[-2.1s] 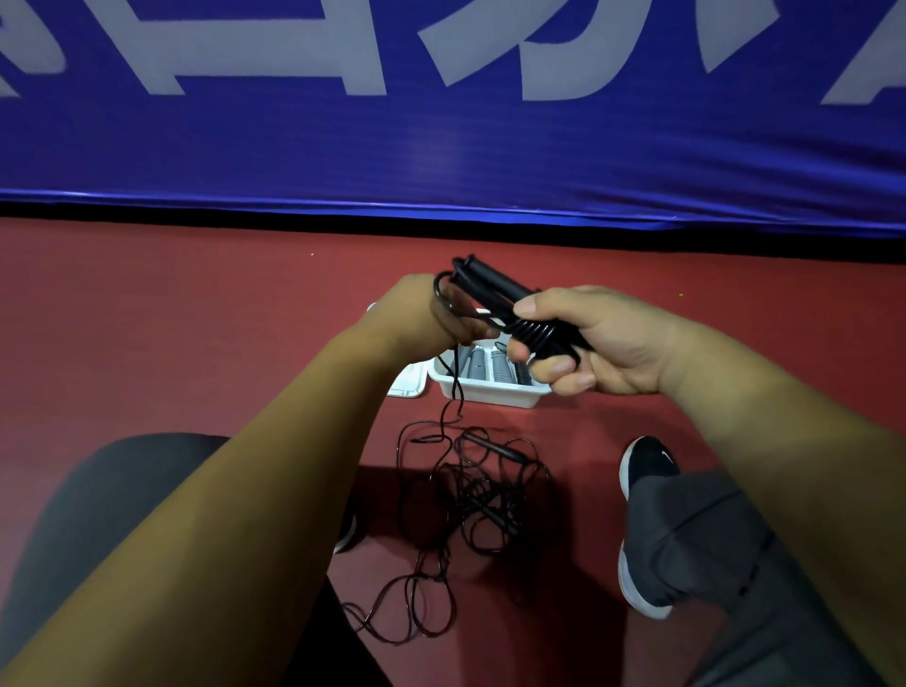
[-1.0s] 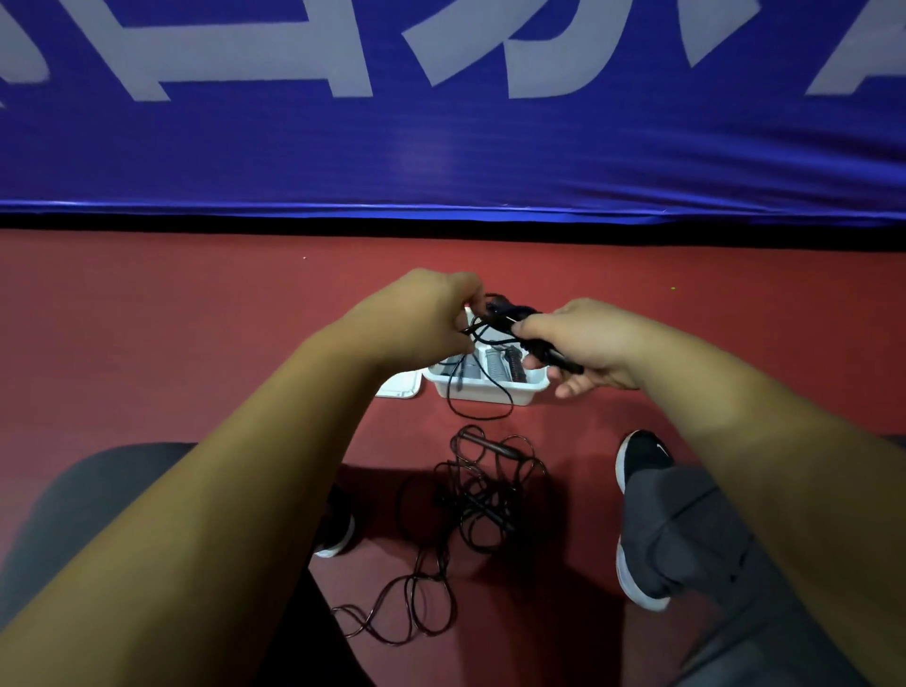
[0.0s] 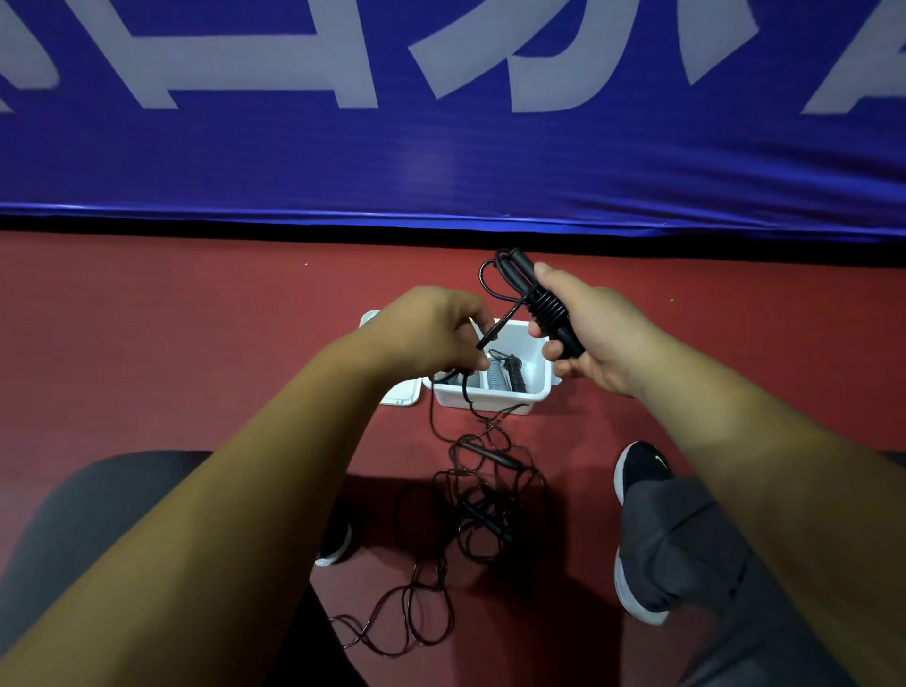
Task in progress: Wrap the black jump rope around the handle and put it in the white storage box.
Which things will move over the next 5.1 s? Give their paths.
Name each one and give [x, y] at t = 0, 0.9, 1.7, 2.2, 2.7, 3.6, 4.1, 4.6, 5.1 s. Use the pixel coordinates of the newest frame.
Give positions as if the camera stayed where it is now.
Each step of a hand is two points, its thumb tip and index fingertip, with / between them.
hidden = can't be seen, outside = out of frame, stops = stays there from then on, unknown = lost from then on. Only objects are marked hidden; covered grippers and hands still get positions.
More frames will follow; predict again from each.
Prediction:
black jump rope: [541, 303] [536, 305] [516, 331] [518, 339] [518, 335] [541, 308] [534, 316] [521, 388] [526, 397]
left hand: [484, 367]/[489, 341] [502, 324]/[499, 351] [490, 295]/[492, 291] [484, 301]/[487, 302] [489, 295]/[492, 297] [495, 333]/[498, 346] [488, 337]/[495, 348] [477, 351]/[501, 346] [500, 349]/[516, 347]
right hand: [534, 267]/[529, 306] [530, 274]/[520, 301] [503, 305]/[501, 327] [506, 314]/[489, 335] [505, 318]/[499, 336] [524, 288]/[528, 312] [511, 299]/[514, 326] [500, 388]/[498, 405] [506, 401]/[510, 400]

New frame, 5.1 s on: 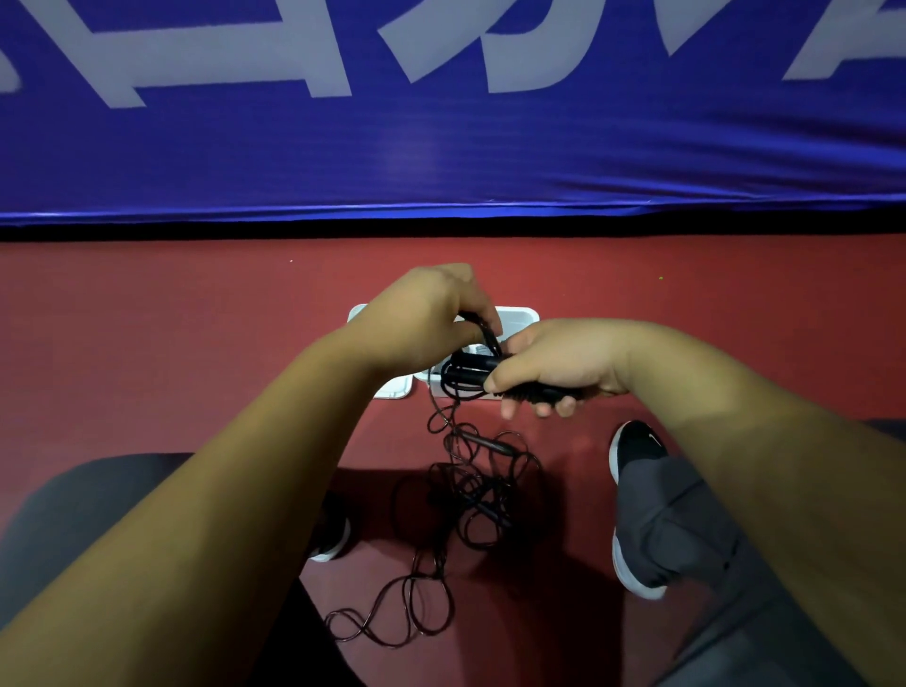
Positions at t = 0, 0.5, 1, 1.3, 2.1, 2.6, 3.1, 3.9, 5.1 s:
black jump rope: [510, 382] [524, 330] [524, 305] [526, 304] [513, 304] [506, 377] [513, 375] [527, 303] [507, 375]
left hand: [481, 335]/[496, 332] [466, 351]/[460, 355] [493, 324]/[455, 320] [465, 313]/[464, 319] [477, 341]/[475, 342] [455, 336]/[479, 333] [478, 324]/[490, 318] [476, 305]/[484, 325] [449, 334]/[482, 322]
right hand: [490, 387]/[495, 387] [506, 332]/[511, 341] [511, 254]/[502, 306] [506, 266]/[502, 293] [495, 278]/[493, 303] [480, 364]/[483, 398] [486, 369]/[496, 383] [508, 257]/[504, 292] [471, 349]/[473, 395]

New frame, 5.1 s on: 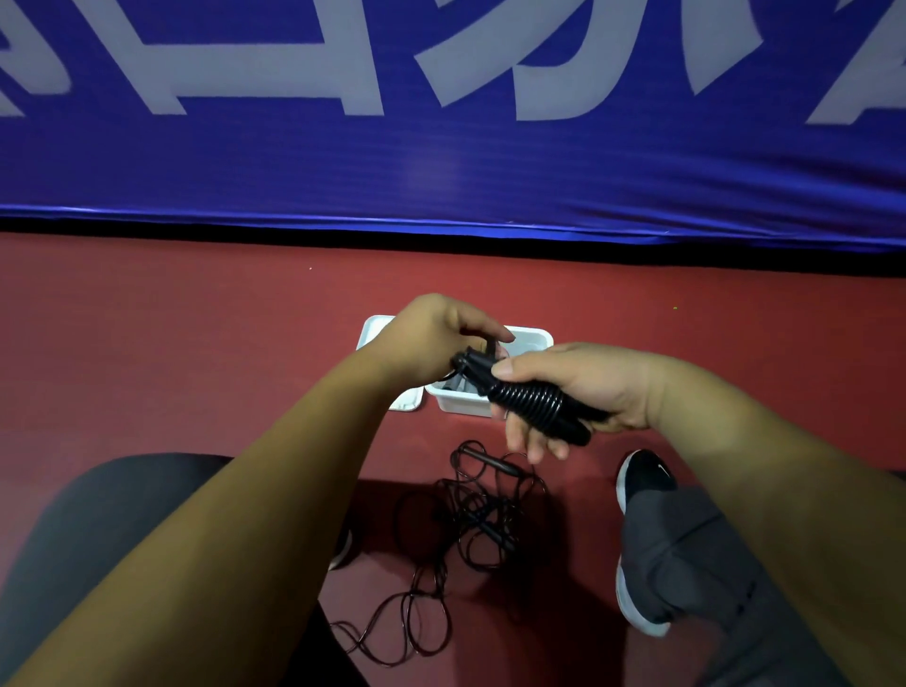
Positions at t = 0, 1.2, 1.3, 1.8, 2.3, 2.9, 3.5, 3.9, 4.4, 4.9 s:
black jump rope: [527, 398] [546, 351] [549, 346] [554, 340] [550, 343] [580, 318] [538, 364] [532, 370] [515, 334] [517, 339]
left hand: [470, 353]/[503, 343] [493, 331]/[490, 343] [485, 333]/[497, 340] [500, 324]/[504, 336] [503, 356]/[491, 364] [465, 400]/[429, 405] [505, 311]/[521, 319] [497, 321]/[504, 335] [473, 299]/[478, 310] [490, 299]/[504, 312]
right hand: [494, 371]/[492, 416] [531, 307]/[523, 335] [538, 294]/[527, 329] [537, 293]/[531, 319] [528, 290]/[522, 319] [564, 265]/[558, 293] [514, 310]/[511, 350] [508, 318]/[504, 361] [523, 313]/[511, 362] [523, 310]/[515, 346]

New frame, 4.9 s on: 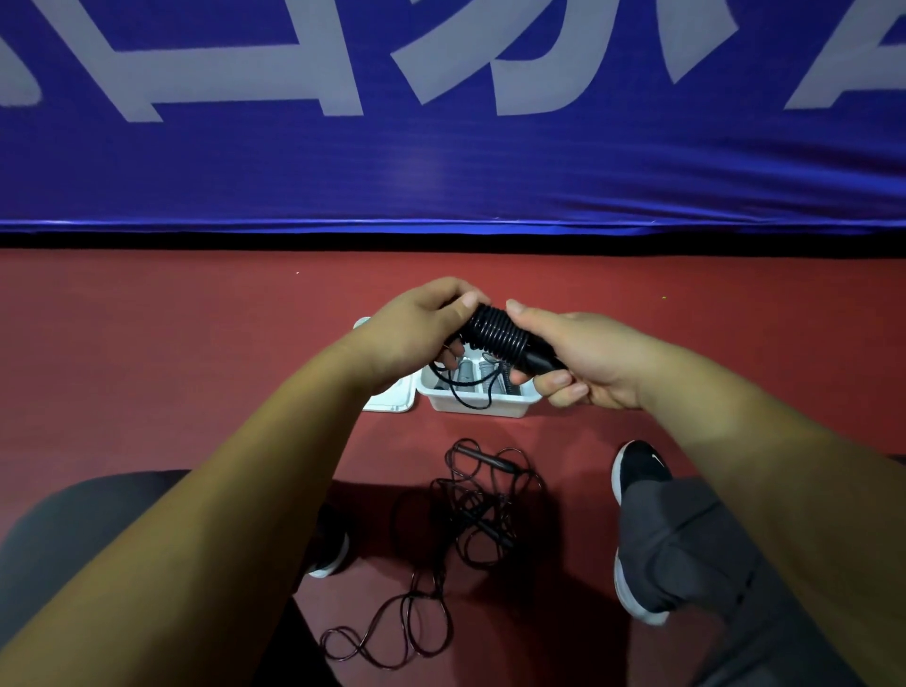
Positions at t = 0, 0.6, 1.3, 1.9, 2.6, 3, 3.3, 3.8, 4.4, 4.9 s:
black jump rope: [501, 336] [503, 315] [501, 357] [517, 359] [519, 363] [526, 356] [527, 354] [526, 354] [523, 346] [523, 354]
left hand: [472, 297]/[487, 309] [471, 291]/[479, 296] [470, 347]/[487, 340] [479, 343]/[497, 328] [488, 346]/[493, 327] [485, 328]/[492, 310] [482, 320]/[472, 337] [496, 311]/[489, 337] [481, 300]/[496, 300] [484, 303]/[496, 301]
right hand: [506, 307]/[500, 343] [515, 288]/[512, 323] [500, 337]/[490, 381] [497, 313]/[480, 386] [494, 327]/[474, 366] [498, 308]/[479, 354] [492, 304]/[482, 334] [500, 300]/[489, 345] [501, 321]/[485, 341] [485, 346]/[479, 349]

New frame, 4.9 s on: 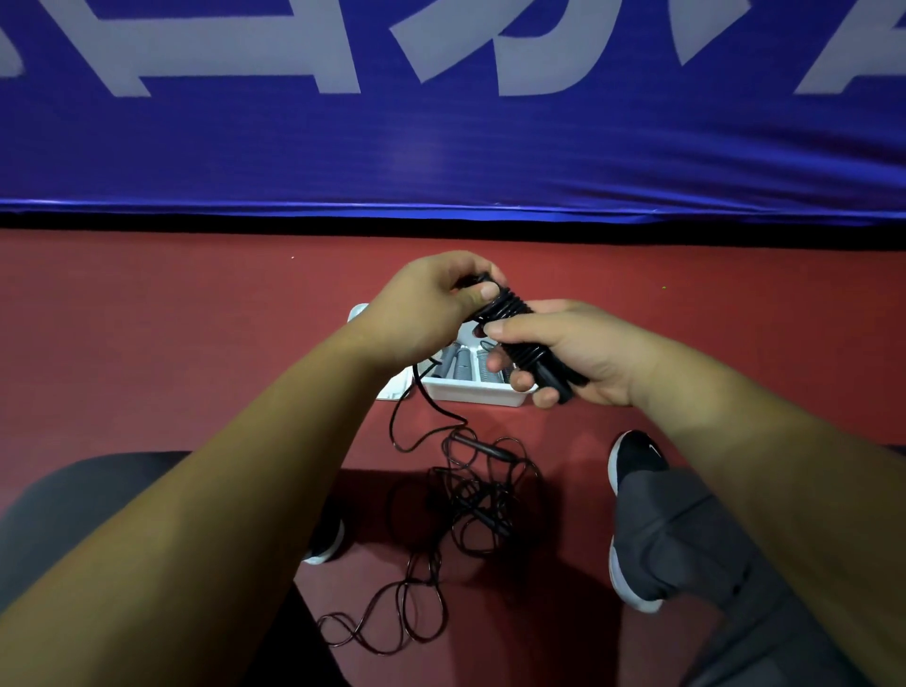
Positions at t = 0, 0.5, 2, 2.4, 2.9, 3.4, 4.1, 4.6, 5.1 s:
black jump rope: [525, 341] [532, 330] [530, 420] [536, 390] [538, 368] [534, 368] [529, 359] [532, 353] [533, 403]
left hand: [486, 288]/[498, 286] [490, 285]/[482, 319] [466, 380]/[481, 378] [484, 333]/[514, 339] [479, 334]/[480, 325] [475, 324]/[472, 318] [488, 331]/[468, 357] [475, 371]/[481, 386] [464, 370]/[486, 378]
right hand: [486, 333]/[480, 335] [502, 314]/[493, 324] [480, 407]/[493, 468] [486, 360]/[493, 378] [496, 344]/[489, 341] [493, 341]/[484, 341] [491, 320]/[483, 342] [493, 302]/[494, 352] [478, 373]/[487, 429]

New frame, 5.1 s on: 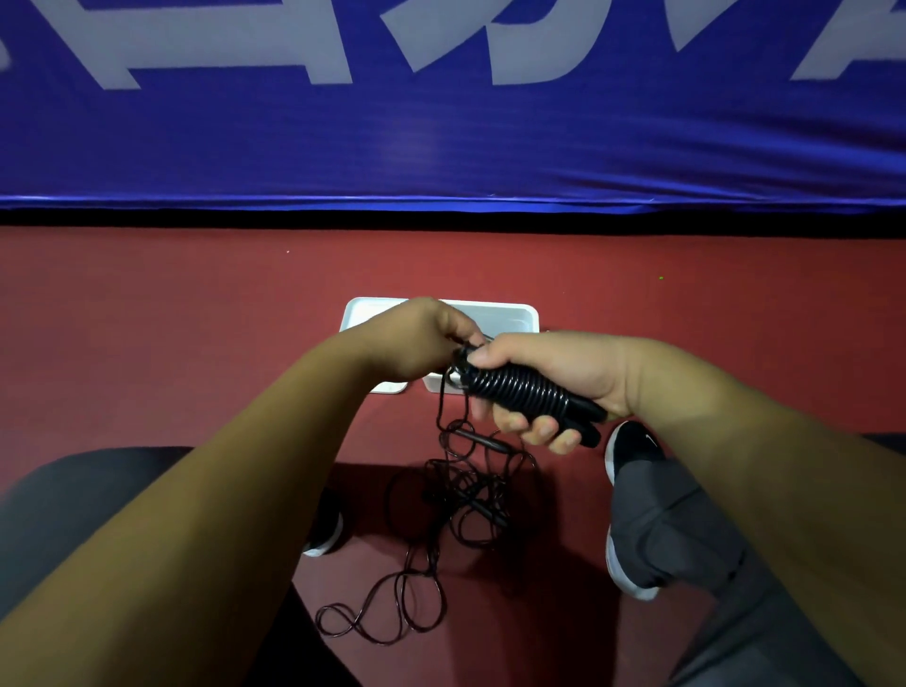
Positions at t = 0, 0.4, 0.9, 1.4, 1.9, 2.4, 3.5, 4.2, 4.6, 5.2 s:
black jump rope: [525, 392] [523, 417] [538, 364] [535, 338] [530, 332] [530, 334] [529, 381] [523, 362] [524, 364] [526, 371]
left hand: [457, 360]/[479, 368] [486, 341]/[512, 337] [489, 335]/[504, 313] [480, 328]/[480, 317] [470, 342]/[481, 347] [465, 362]/[472, 356] [483, 316]/[499, 309] [473, 324]/[490, 309] [481, 318]/[489, 304] [481, 323]/[478, 318]
right hand: [469, 363]/[480, 419] [464, 398]/[495, 433] [495, 337]/[498, 346] [512, 290]/[504, 323] [511, 275]/[500, 304] [500, 273]/[494, 319] [478, 339]/[483, 361] [488, 295]/[476, 352] [499, 293]/[480, 352] [500, 304]/[485, 355]

